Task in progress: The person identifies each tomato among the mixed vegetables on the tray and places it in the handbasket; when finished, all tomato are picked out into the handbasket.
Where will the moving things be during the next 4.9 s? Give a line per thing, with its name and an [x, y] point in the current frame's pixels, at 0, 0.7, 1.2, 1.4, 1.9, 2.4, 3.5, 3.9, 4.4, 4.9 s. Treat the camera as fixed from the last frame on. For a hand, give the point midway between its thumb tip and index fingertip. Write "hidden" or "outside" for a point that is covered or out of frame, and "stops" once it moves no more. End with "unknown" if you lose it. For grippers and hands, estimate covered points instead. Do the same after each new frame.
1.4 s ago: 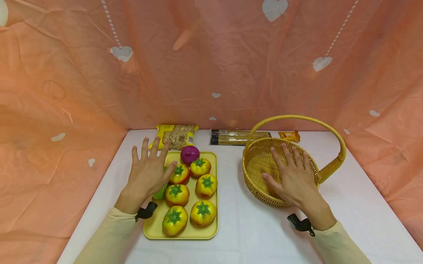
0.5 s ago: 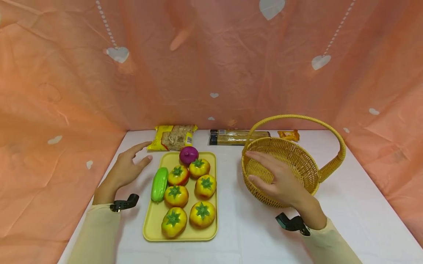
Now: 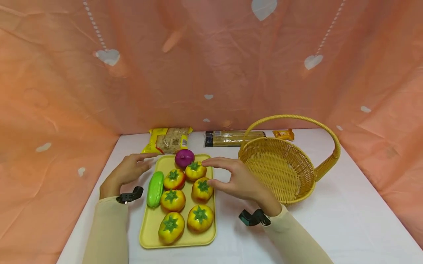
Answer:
yellow-red tomato: [202, 189] [202, 189] [197, 193] [196, 193] [195, 191] [241, 160] [270, 159] [273, 166] [275, 163] [275, 163]
right hand: [202, 175] [196, 184] [195, 192] [194, 193] [194, 190] [241, 161] [270, 155] [269, 150] [233, 180] [199, 211]

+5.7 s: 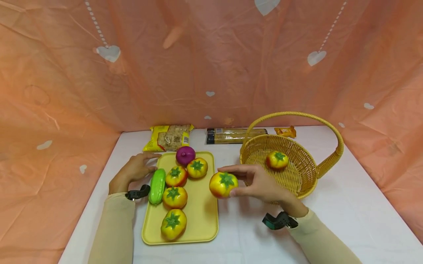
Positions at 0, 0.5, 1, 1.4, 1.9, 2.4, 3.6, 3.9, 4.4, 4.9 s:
yellow-red tomato: [223, 185] [257, 156] [254, 162] [264, 175] [280, 190] stops
yellow-red tomato: [197, 168] [197, 168] [197, 168] [197, 168] [197, 168] [197, 168] [198, 173] [209, 174] [251, 164] [261, 177]
right hand: [221, 183] [257, 155] [251, 159] [251, 161] [244, 162] [209, 160] [195, 171] [207, 172] [251, 162] [257, 174]

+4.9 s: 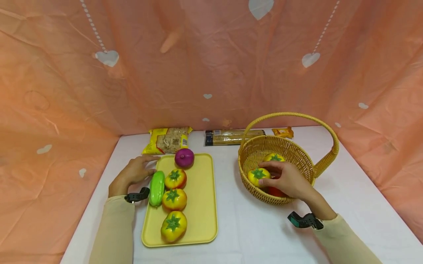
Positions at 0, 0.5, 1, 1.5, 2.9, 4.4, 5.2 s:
yellow-red tomato: [259, 177] [253, 157] stops
yellow-red tomato: [174, 199] [174, 199] [174, 199] [174, 199] [257, 179] [259, 178] [257, 175]
right hand: [255, 174] [235, 166] [192, 181] [176, 192] [260, 177] [255, 174] [213, 183]

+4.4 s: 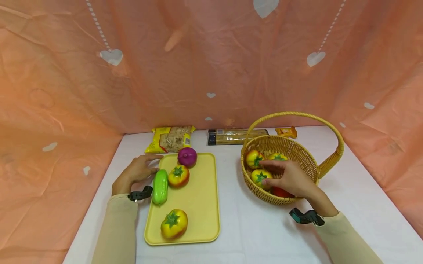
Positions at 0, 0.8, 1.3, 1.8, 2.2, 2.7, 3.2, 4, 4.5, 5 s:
yellow-red tomato: [174, 224] [174, 224] [174, 224] [173, 224] [172, 227] [172, 227] [177, 217] [267, 183] [269, 179] [261, 176]
right hand: [258, 174] [216, 183] [179, 205] [174, 218] [172, 222] [172, 222] [179, 212] [269, 180] [268, 177] [258, 172]

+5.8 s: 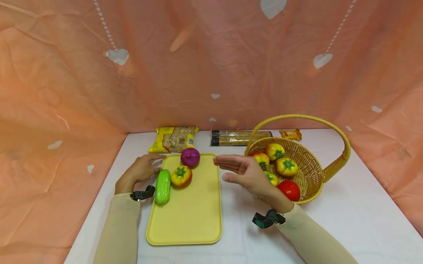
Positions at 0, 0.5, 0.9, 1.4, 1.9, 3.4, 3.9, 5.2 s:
yellow-red tomato: [181, 176] [181, 176] [182, 179] [181, 178] [181, 181] [202, 227] [201, 229] [207, 197]
right hand: [216, 166] [184, 165] [183, 169] [179, 170] [179, 176] [211, 197] [196, 232] [206, 197]

